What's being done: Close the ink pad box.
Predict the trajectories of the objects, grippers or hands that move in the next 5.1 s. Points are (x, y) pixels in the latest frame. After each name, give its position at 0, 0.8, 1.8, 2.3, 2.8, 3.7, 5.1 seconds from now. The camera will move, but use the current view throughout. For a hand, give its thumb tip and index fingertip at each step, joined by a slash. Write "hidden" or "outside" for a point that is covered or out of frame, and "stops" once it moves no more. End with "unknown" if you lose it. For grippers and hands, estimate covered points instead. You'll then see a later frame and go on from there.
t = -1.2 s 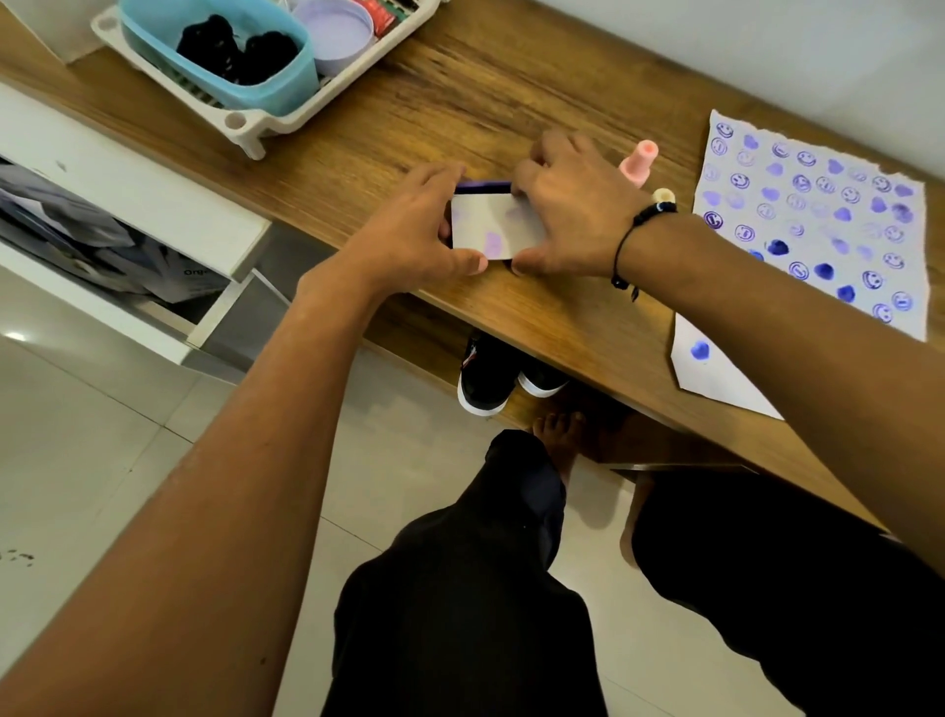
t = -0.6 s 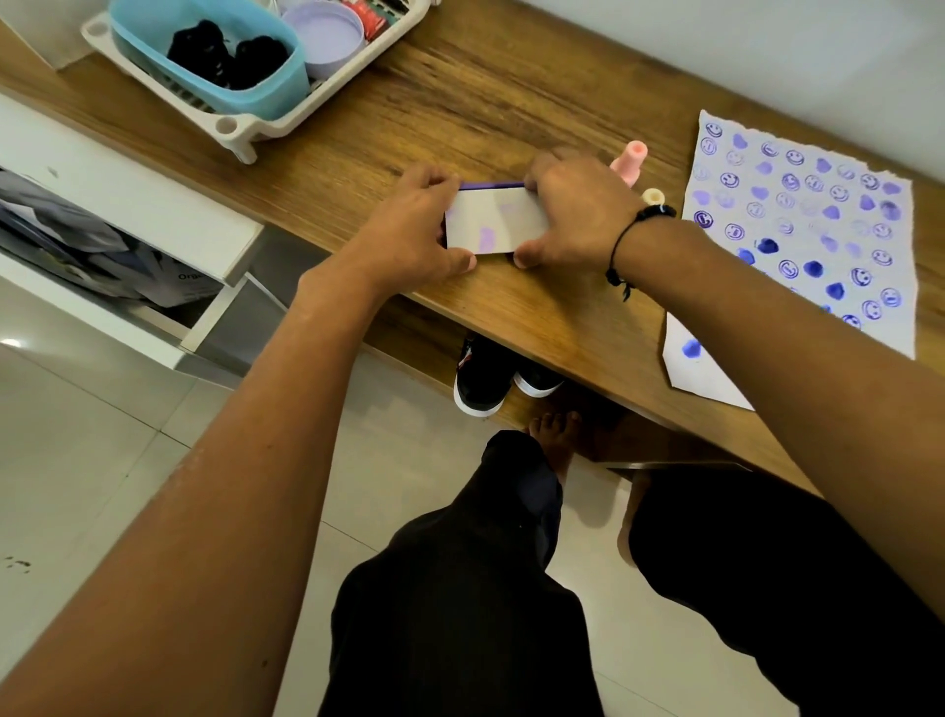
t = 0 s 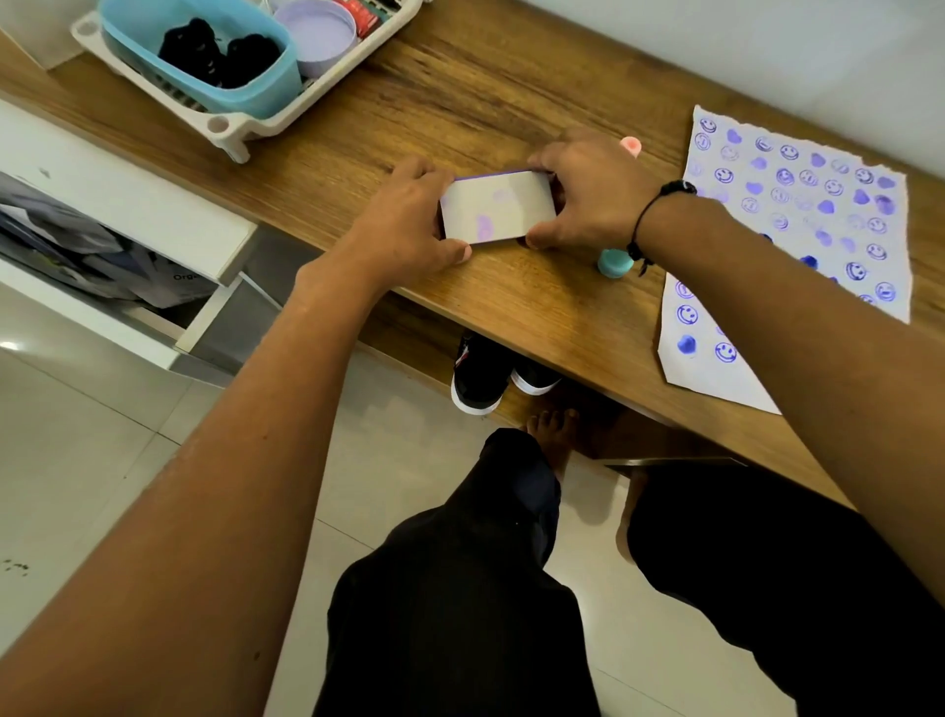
white ink pad lid: (496, 207) (497, 206) (511, 202) (518, 200) (512, 207) (516, 203) (511, 196)
left hand: (470, 246)/(455, 167) (465, 248)/(451, 161) (442, 223)/(459, 155) (447, 221)/(460, 156) (452, 225)/(462, 166) (449, 224)/(456, 164) (450, 212)/(462, 188)
right hand: (517, 234)/(528, 175) (499, 191)/(542, 170) (470, 226)/(567, 138) (470, 217)/(563, 160) (451, 231)/(551, 172) (469, 227)/(546, 171) (492, 204)/(561, 151)

